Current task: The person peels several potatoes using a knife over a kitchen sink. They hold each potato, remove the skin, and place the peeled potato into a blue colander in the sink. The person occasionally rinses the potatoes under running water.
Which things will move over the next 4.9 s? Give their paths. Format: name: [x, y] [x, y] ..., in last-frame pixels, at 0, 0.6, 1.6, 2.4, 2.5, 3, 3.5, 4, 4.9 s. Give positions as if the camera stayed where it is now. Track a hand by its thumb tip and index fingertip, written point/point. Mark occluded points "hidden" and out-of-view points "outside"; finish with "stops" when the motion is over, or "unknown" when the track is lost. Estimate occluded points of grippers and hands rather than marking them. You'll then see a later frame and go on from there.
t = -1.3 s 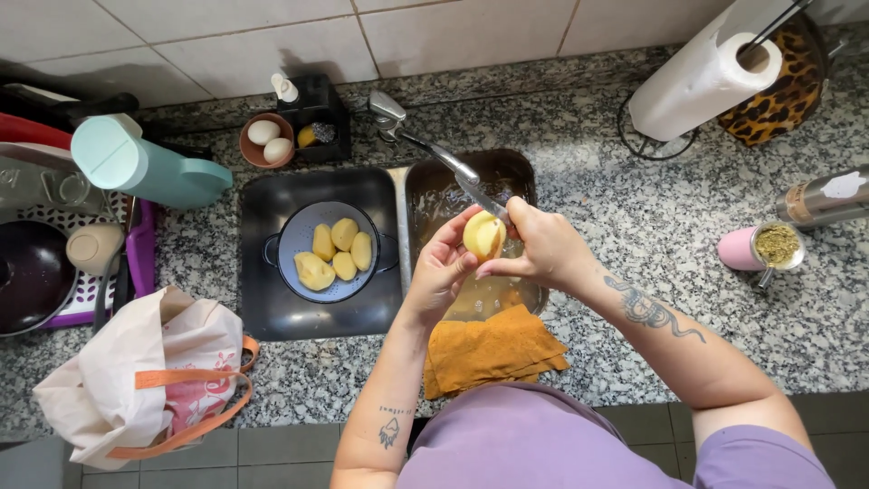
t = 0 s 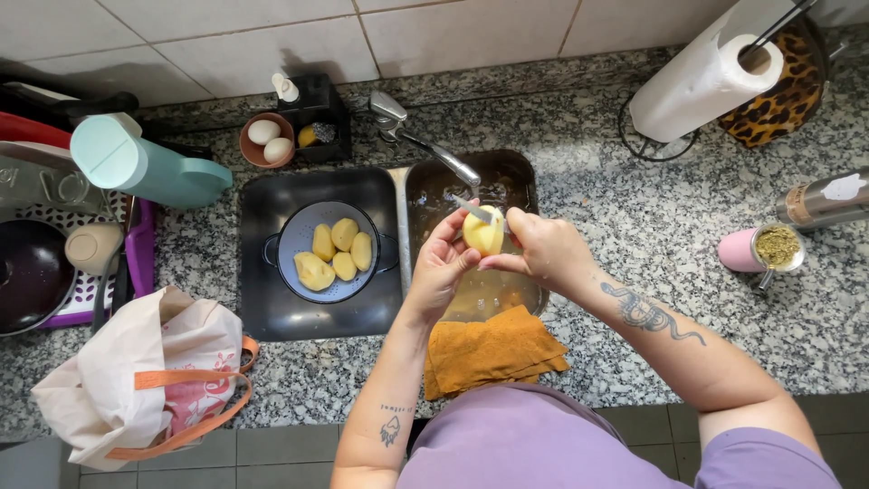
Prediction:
partly peeled potato: [483, 231] [482, 245] [481, 240] [478, 238] [481, 240] [481, 230] [480, 243] [476, 234] [478, 257]
small paring knife: [486, 216] [485, 210] [481, 216] [475, 223] [476, 220] [473, 243] [482, 220] [473, 223] [467, 234]
left hand: [481, 251]/[470, 202] [474, 269]/[478, 217] [479, 248]/[471, 221] [472, 251]/[473, 198] [479, 257]/[478, 201] [475, 244]/[473, 204] [466, 249]/[479, 216] [472, 240]/[480, 228] [464, 228]/[485, 232]
right hand: [481, 266]/[518, 240] [480, 276]/[514, 239] [480, 269]/[514, 239] [476, 281]/[510, 248] [472, 281]/[510, 245] [479, 260]/[509, 249] [477, 267]/[507, 243] [477, 256]/[505, 243] [463, 294]/[499, 255]

